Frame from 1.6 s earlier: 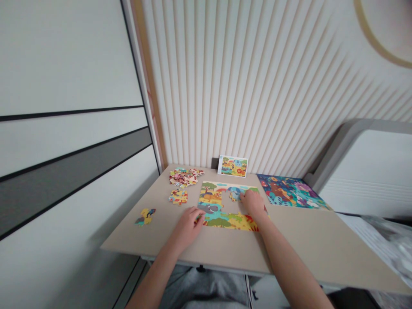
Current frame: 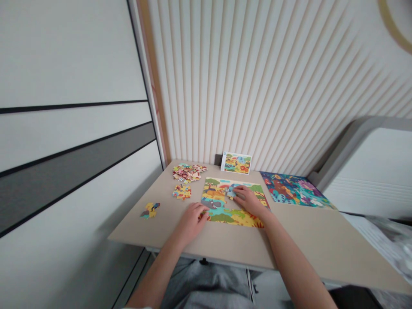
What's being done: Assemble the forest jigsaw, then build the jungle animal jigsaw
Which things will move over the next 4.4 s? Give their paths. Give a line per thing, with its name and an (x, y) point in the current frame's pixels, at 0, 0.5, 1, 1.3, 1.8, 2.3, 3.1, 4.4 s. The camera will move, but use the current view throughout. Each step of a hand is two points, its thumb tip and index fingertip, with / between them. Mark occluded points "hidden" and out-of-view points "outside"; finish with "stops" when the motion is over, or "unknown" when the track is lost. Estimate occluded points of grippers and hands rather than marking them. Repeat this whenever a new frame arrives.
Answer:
light blue elephant puzzle piece with yellow tab: (231, 191) (229, 191) (230, 192) (229, 193) (232, 192) (234, 188) (235, 188) (203, 225)
yellow and red patterned puzzle piece: (183, 191) (183, 191) (183, 191) (183, 191) (183, 191) (183, 191) (183, 191) (192, 187)
left hand: (208, 213)/(210, 213) (210, 211)/(215, 210) (223, 196)/(229, 193) (223, 197)/(228, 193) (221, 197)/(225, 196) (220, 198)/(225, 197) (222, 199)/(225, 198) (191, 194)/(192, 179)
right hand: (235, 197)/(232, 192) (234, 198)/(227, 195) (236, 200)/(229, 197) (236, 199)/(231, 190) (235, 199)/(234, 186) (237, 190)/(239, 191) (237, 189)/(237, 183) (215, 207)/(211, 205)

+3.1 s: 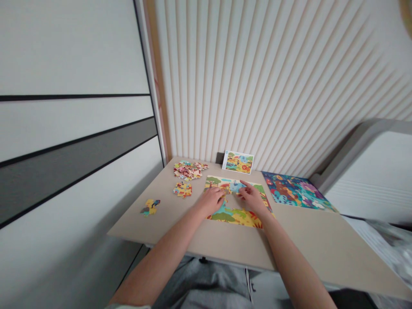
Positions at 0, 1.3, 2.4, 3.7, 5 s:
light blue elephant puzzle piece with yellow tab: (236, 187) (203, 224) stops
yellow and red patterned puzzle piece: (183, 189) (193, 185) (214, 201) hidden hidden
blue elephant puzzle piece with yellow edge: hidden hidden hidden (235, 188) (252, 186)
left hand: (223, 198)/(226, 197) (192, 192)/(193, 177) (193, 192)/(193, 183) (216, 192)/(221, 189) (216, 198)/(220, 195)
right hand: (239, 189)/(239, 182) (216, 206)/(212, 204) (219, 203)/(219, 205) (239, 189)/(240, 186) (257, 187)/(256, 185)

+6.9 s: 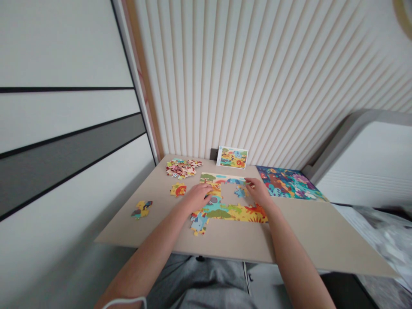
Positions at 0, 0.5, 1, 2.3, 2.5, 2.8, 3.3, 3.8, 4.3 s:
blue elephant puzzle piece with yellow edge: (241, 191) (241, 191) (232, 189) (212, 208) (213, 207) (213, 204) (216, 194) (214, 203) (214, 211)
orange and yellow lion puzzle piece: (178, 189) (178, 189) (178, 189) (182, 189) (180, 187) (173, 181) (178, 186) (172, 188) (172, 188)
left hand: (211, 196)/(215, 192) (211, 196)/(215, 192) (211, 196)/(215, 192) (186, 188)/(182, 184) (184, 187)/(182, 179) (175, 179)/(173, 174) (182, 184)/(182, 178) (199, 206)/(197, 198) (199, 204)/(193, 198)
right hand: (247, 186)/(244, 180) (241, 197)/(240, 187) (237, 187)/(239, 190) (221, 210)/(223, 209) (222, 209)/(224, 207) (223, 206)/(225, 206) (224, 197)/(227, 197) (223, 204)/(225, 201) (223, 212)/(225, 210)

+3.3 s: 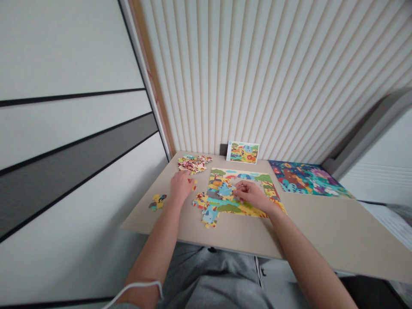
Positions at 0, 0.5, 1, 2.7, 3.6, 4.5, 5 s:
yellow and red patterned puzzle piece: (201, 200) (202, 200) (202, 203) (231, 182) stops
blue elephant puzzle piece with yellow edge: (226, 189) (224, 198) (224, 206) (224, 206) (224, 206) (225, 206) (245, 181)
left hand: (192, 179)/(193, 173) (210, 200)/(207, 192) (209, 198)/(203, 193) (221, 186)/(224, 186) (222, 186)/(231, 183) (218, 186)/(229, 184) (218, 186)/(229, 185)
right hand: (234, 192)/(237, 192) (233, 198)/(235, 196) (233, 206)/(236, 205) (239, 181)/(238, 178) (237, 183)/(237, 182) (228, 210)/(227, 201) (252, 177)/(251, 174)

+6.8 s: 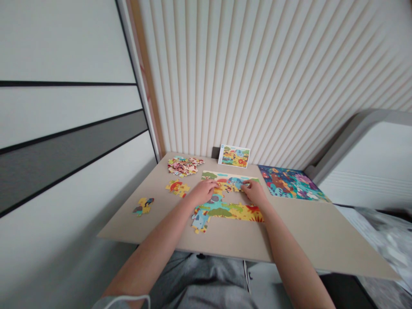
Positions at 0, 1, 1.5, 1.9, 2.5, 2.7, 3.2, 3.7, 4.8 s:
light blue elephant puzzle piece with yellow tab: (200, 221) (200, 221) (200, 221) (200, 221) (201, 221) (214, 198) (245, 185) stops
right hand: (243, 187)/(243, 184) (239, 187)/(239, 183) (233, 187)/(237, 185) (223, 199)/(222, 198) (208, 228)/(209, 217) (225, 196)/(222, 193) (251, 183)/(247, 181) (247, 185)/(249, 183) (244, 186)/(248, 184)

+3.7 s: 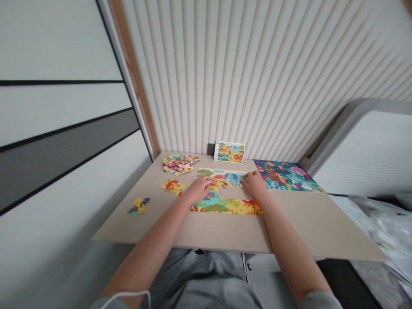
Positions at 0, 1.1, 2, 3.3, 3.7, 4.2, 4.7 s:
left hand: (209, 184)/(217, 185) (208, 185)/(217, 185) (208, 185)/(216, 185) (208, 184)/(217, 184) (209, 186)/(217, 185) (194, 182)/(195, 181) (174, 187)/(173, 182)
right hand: (243, 179)/(245, 178) (240, 181)/(244, 179) (241, 183)/(245, 180) (241, 182)/(243, 182) (247, 186)/(241, 182) (250, 180)/(245, 177) (253, 175)/(248, 172)

